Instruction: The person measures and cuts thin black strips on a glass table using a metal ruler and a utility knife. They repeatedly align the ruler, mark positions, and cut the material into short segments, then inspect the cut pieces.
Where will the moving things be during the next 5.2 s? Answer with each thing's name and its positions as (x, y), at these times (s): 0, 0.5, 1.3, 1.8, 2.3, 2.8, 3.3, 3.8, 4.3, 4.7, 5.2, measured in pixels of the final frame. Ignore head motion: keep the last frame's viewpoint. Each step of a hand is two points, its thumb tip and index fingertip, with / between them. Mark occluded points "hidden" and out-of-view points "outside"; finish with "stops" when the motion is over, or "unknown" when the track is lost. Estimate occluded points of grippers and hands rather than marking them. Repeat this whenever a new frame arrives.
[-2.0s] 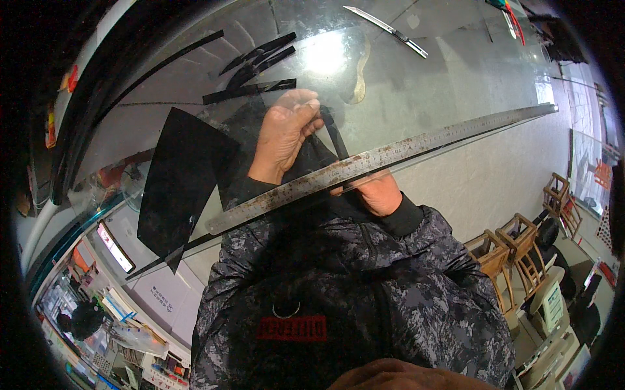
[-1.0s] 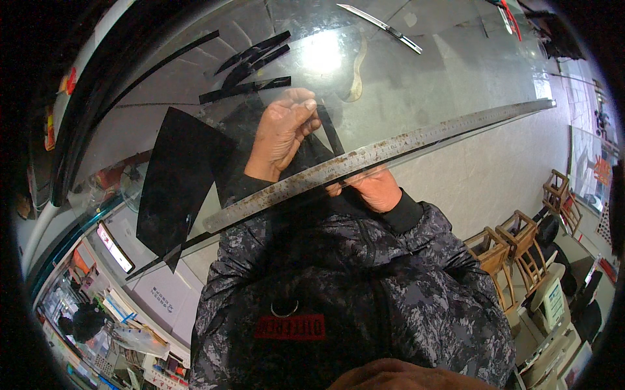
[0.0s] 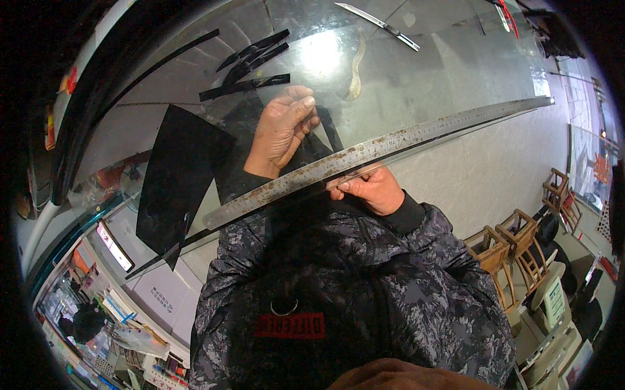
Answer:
left hand: (309, 99)/(311, 94) (309, 100)/(310, 94) (307, 100)/(308, 94) (307, 101)/(308, 95) (297, 100)/(301, 92) (287, 99)/(294, 91) (305, 134)/(311, 129) (329, 167)/(338, 166) (327, 175)/(340, 167) (329, 161)/(339, 165) (318, 145)/(334, 135)
right hand: (342, 184)/(332, 180) (344, 184)/(333, 184) (345, 185)/(333, 184) (348, 183)/(338, 177) (350, 184)/(341, 171) (346, 161)/(326, 153) (337, 142)/(326, 135) (335, 151)/(325, 145) (329, 139)/(320, 135) (328, 121)/(319, 122) (329, 108)/(314, 101)

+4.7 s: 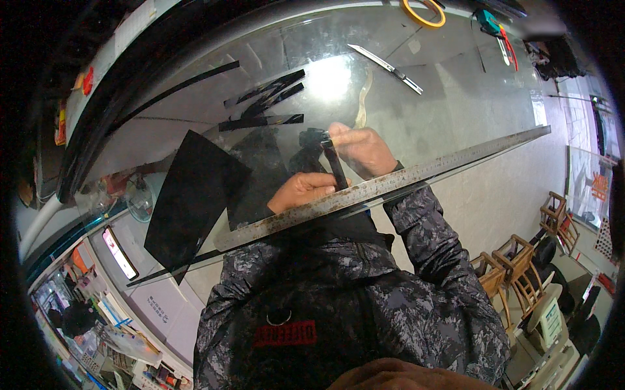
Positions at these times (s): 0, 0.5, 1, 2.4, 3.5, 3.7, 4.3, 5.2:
long rusty metal ruler: (385, 183) (385, 183) (385, 183) (385, 183) (380, 138) (379, 127) (371, 123) (373, 124)
left hand: (334, 188)/(343, 192) (325, 173)/(339, 165) (317, 149)/(325, 127) (345, 207)/(358, 199) (285, 194)/(284, 177) (278, 184)/(277, 167) (300, 191)/(298, 174) (298, 185)/(299, 174)
right hand: (335, 152)/(327, 152) (337, 141)/(324, 133) (360, 186)/(352, 172) (368, 226)/(356, 222) (406, 139)/(403, 128) (402, 129)/(396, 118) (413, 141)/(408, 131) (354, 198)/(346, 191)

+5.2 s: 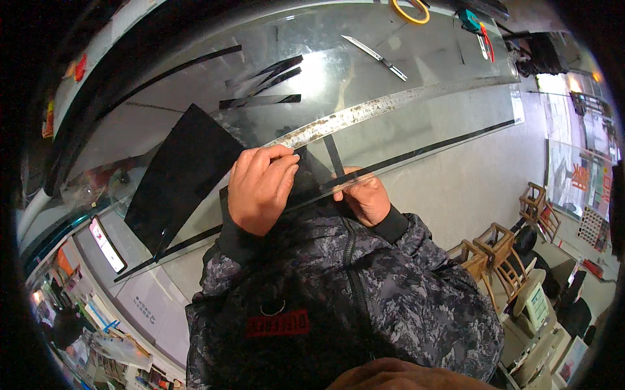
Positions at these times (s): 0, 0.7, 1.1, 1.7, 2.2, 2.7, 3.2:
short black film strip: (260, 100) (260, 100) (260, 100) (312, 123) (360, 148) (335, 160) (345, 146)
left hand: (292, 169)/(294, 158) (293, 170)/(294, 158) (232, 110)/(207, 93) (249, 141)/(238, 142) (321, 188)/(318, 182) (323, 189)/(326, 181) (336, 190)/(333, 175)
right hand: (344, 183)/(335, 177) (358, 211)/(353, 219) (354, 214)/(347, 220) (345, 216)/(336, 218) (334, 195)/(338, 189) (340, 190)/(339, 181) (350, 191)/(350, 185)

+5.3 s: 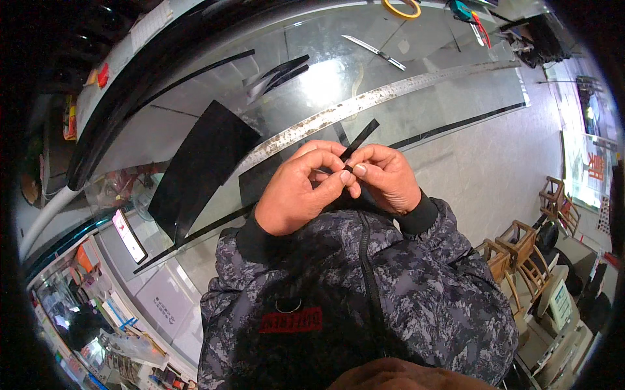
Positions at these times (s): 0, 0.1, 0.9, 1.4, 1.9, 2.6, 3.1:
short black film strip: (359, 139) (360, 140) (357, 141) (359, 141) (348, 144) (349, 140) (353, 153)
left hand: (345, 176)/(344, 176) (345, 177)/(345, 177) (346, 175)/(339, 175) (344, 173)/(338, 174) (337, 172)/(333, 171) (339, 174)/(335, 169) (342, 167)/(343, 157)

